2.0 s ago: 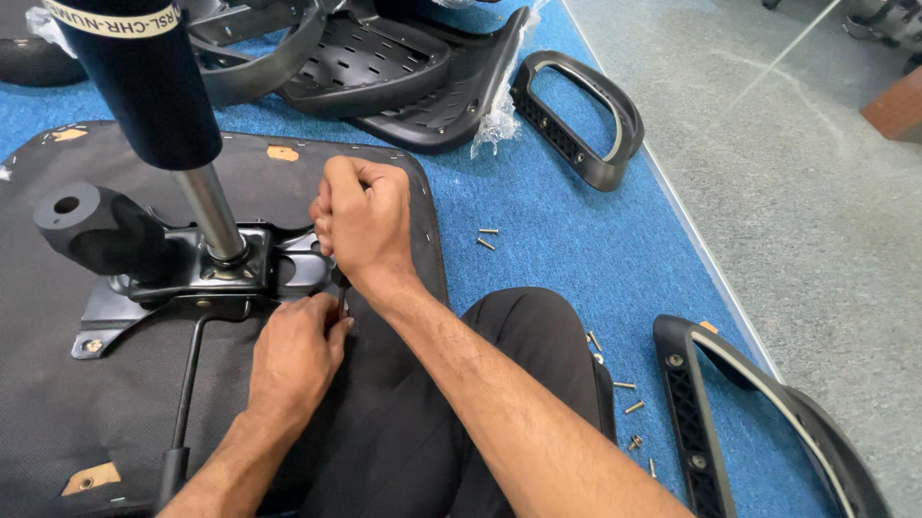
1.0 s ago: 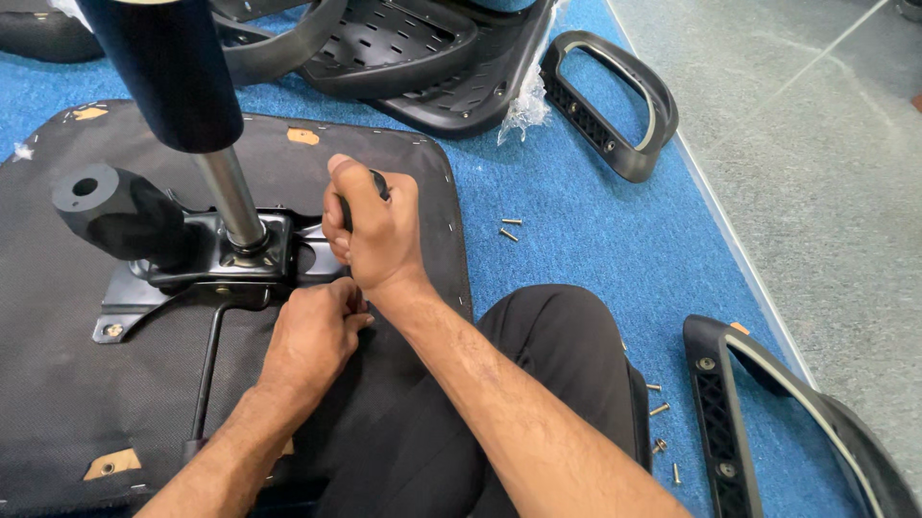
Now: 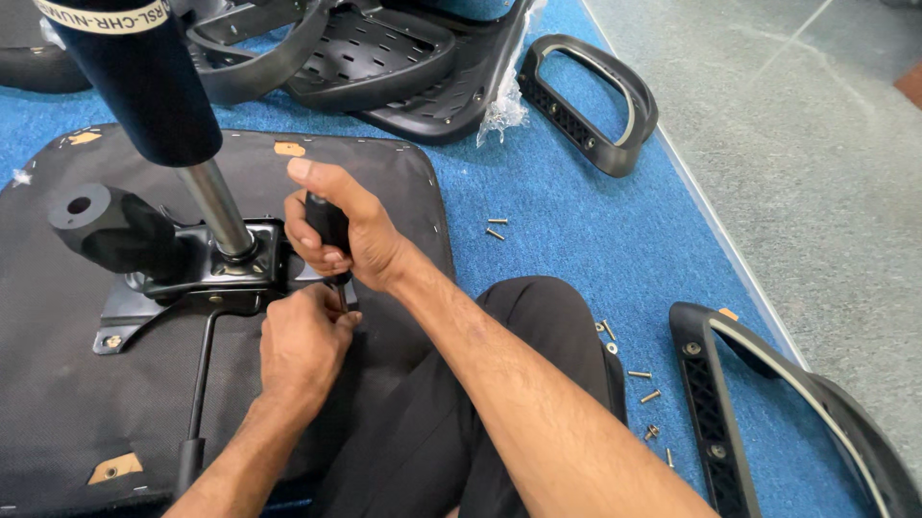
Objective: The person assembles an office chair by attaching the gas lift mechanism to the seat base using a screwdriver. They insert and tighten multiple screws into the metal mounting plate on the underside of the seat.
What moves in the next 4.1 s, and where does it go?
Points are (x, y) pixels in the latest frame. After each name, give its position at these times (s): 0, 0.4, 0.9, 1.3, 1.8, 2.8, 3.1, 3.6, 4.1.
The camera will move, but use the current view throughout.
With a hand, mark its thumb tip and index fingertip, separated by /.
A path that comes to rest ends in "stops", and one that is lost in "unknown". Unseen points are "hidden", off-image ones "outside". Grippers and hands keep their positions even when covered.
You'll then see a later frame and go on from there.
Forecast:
black-handled screwdriver: (331, 237) (350, 238) (377, 232) (353, 244) (310, 254) (321, 234) (343, 226) (338, 242) (357, 227)
left hand: (355, 318)/(339, 317) (355, 324)/(342, 315) (339, 328)/(341, 309) (349, 317)/(339, 313) (351, 317)/(338, 316) (356, 314)/(339, 315) stops
right hand: (302, 164)/(319, 241) (352, 171)/(338, 238) (377, 155)/(360, 213) (338, 172)/(331, 221) (266, 199)/(288, 258) (299, 170)/(308, 240) (343, 168)/(331, 238) (317, 173)/(308, 239) (370, 164)/(345, 233)

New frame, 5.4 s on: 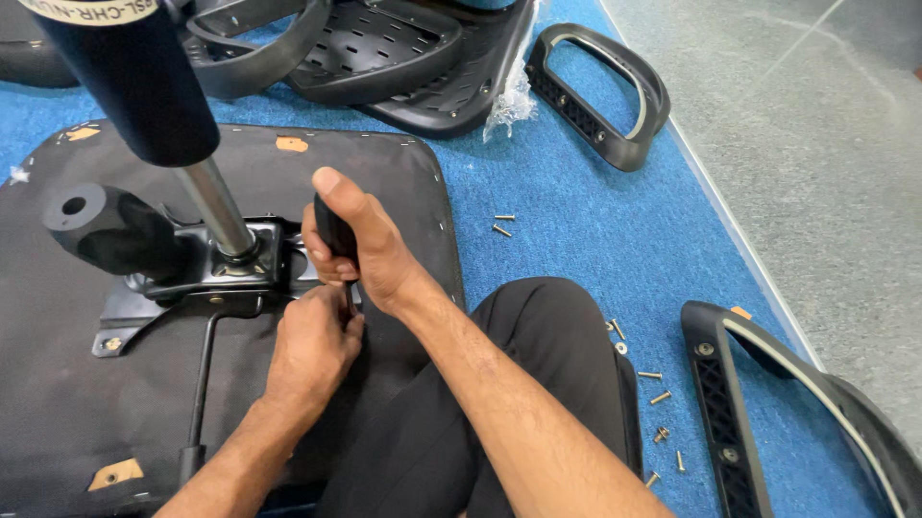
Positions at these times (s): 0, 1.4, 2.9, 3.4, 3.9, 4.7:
black-handled screwdriver: (339, 237) (335, 223) (322, 220) (323, 240) (352, 247) (314, 243)
left hand: (360, 314)/(344, 314) (363, 317)/(344, 316) (354, 321)/(347, 314) (348, 316)/(348, 312) (355, 320)/(338, 317) (364, 306)/(353, 281)
right hand: (327, 178)/(331, 254) (279, 232)/(329, 242) (272, 230)/(305, 251) (283, 239)/(301, 264) (293, 251)/(327, 269) (278, 233)/(291, 248)

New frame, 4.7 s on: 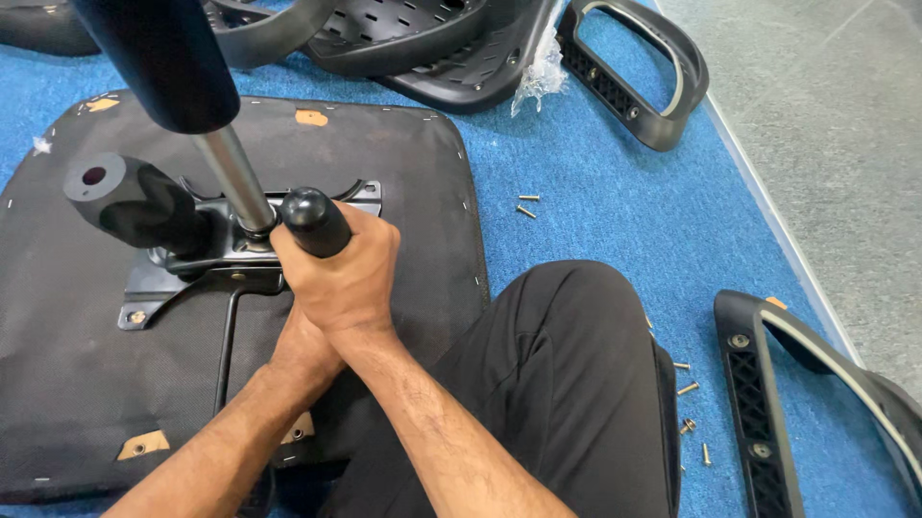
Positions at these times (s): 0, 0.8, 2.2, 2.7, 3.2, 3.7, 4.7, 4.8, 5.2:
black-handled screwdriver: (320, 233) (345, 216) (363, 215) (357, 218) (354, 220) (325, 228) (349, 192) (345, 186) (354, 185)
left hand: (375, 298)/(364, 270) (373, 312)/(353, 308) (367, 311)/(354, 309) (366, 306)/(352, 302) (367, 315)/(358, 305) (364, 313)/(352, 306) (373, 299)/(354, 300) stops
right hand: (281, 221)/(295, 238) (284, 240)/(338, 248) (307, 225)/(340, 253) (317, 213)/(329, 247) (310, 224)/(333, 254) (265, 258)/(301, 269) (302, 160)/(318, 209) (299, 166)/(311, 213) (312, 165)/(317, 213)

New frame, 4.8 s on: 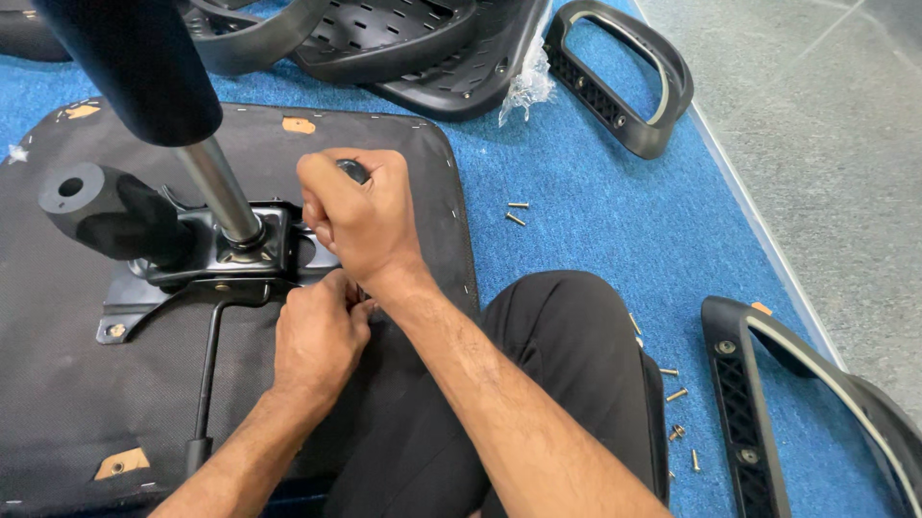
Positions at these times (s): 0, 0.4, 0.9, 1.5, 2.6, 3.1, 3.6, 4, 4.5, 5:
black-handled screwdriver: (351, 187) (360, 187) (361, 229) (342, 209) (427, 229) (476, 313) (464, 292) (376, 269) (476, 333) (448, 352)
black chair seat with gas lift mechanism: (236, 278) (236, 278) (236, 278) (236, 278) (236, 278) (236, 278) (236, 278) (236, 278) (238, 269) (207, 262)
left hand: (370, 301)/(357, 295) (368, 300)/(359, 298) (376, 303)/(354, 305) (371, 302)/(356, 299) (308, 310)/(303, 298) (390, 402)/(369, 398) (368, 381)/(348, 390) (332, 407)/(306, 424) (298, 390)/(296, 399) (183, 377)/(173, 390)
right hand: (307, 167)/(318, 213) (319, 167)/(324, 213) (338, 148)/(323, 201) (319, 149)/(326, 220) (454, 133)/(438, 169) (485, 266)/(478, 282) (574, 223)/(546, 241) (428, 168)/(427, 184) (438, 283)/(452, 291) (396, 336)/(422, 342)

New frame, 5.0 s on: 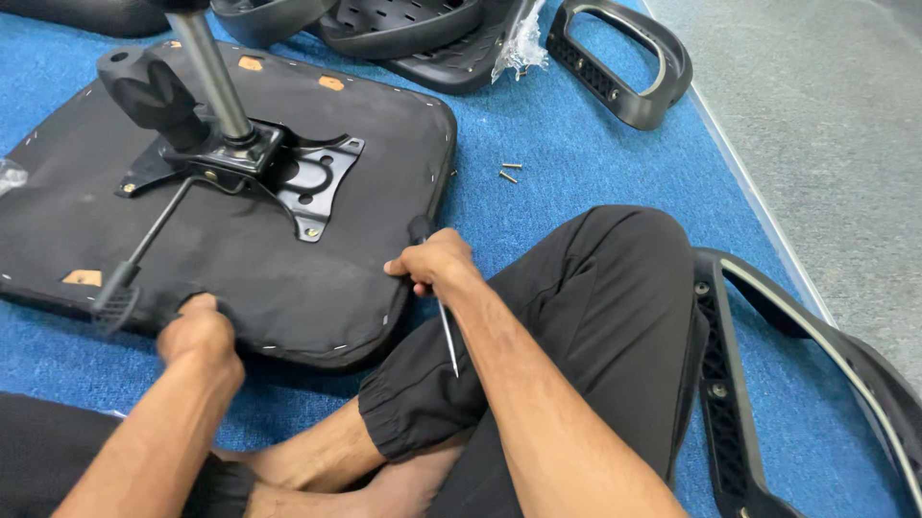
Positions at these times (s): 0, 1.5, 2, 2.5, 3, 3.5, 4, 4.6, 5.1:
black-handled screwdriver: (436, 285) (440, 138) (401, 226) (360, 293) (372, 294) (364, 297) (323, 155) (257, 273) (265, 257)
black chair seat with gas lift mechanism: (230, 191) (205, 169) (136, 204) (83, 232) (110, 219) (113, 214) (110, 214) (112, 220) (133, 218)
left hand: (203, 285)/(194, 302) (320, 346)/(258, 251) (106, 450)/(102, 304) (169, 349)/(137, 291) (220, 302)/(213, 243) (224, 300)/(217, 245) (216, 304)/(212, 245) (214, 317)/(208, 250) (233, 314)/(225, 244)
right hand: (390, 266)/(413, 274) (414, 157)/(438, 136) (362, 253)/(407, 219) (308, 326)/(359, 290) (324, 317)/(384, 272) (327, 314)/(382, 274) (287, 164)/(311, 124) (262, 278)/(251, 250) (273, 277)/(257, 254)

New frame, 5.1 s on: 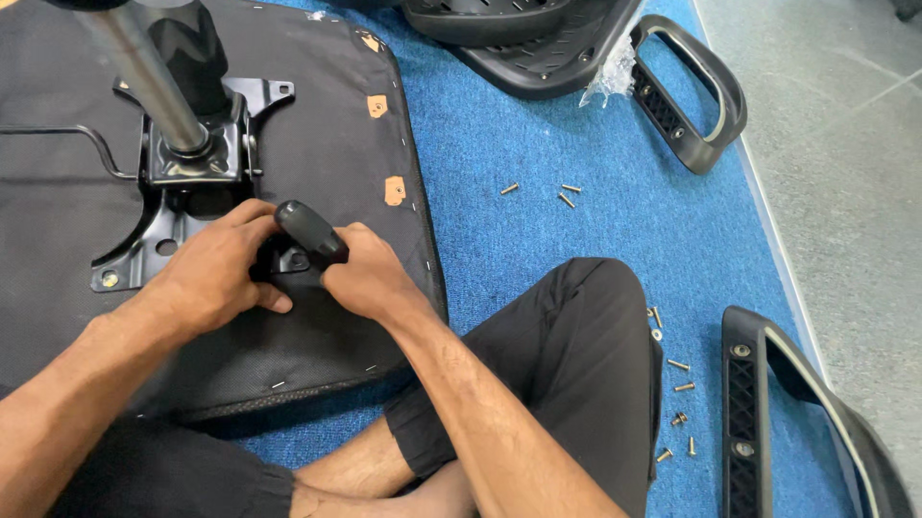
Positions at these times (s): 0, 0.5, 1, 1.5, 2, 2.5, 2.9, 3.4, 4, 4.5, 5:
black-handled screwdriver: (329, 248) (333, 242) (314, 243) (18, 183) outside outside outside outside outside outside outside
black chair seat with gas lift mechanism: (199, 184) (204, 180) (203, 193) (119, 216) stops
brass-colored screw: (109, 279) (109, 279) (109, 279) (109, 279) (109, 279) (79, 296) (71, 299) (77, 297) outside outside outside
left hand: (287, 305)/(289, 226) (288, 303)/(298, 231) (159, 261)/(128, 224) (66, 268)/(62, 246) (88, 297)/(89, 263) (98, 284)/(99, 262) (96, 276)/(101, 262) (97, 274)/(101, 264) outside outside outside
right hand: (335, 272)/(318, 241) (335, 272)/(325, 240) (302, 262)/(311, 240) outside/(16, 154) outside outside outside outside outside outside outside

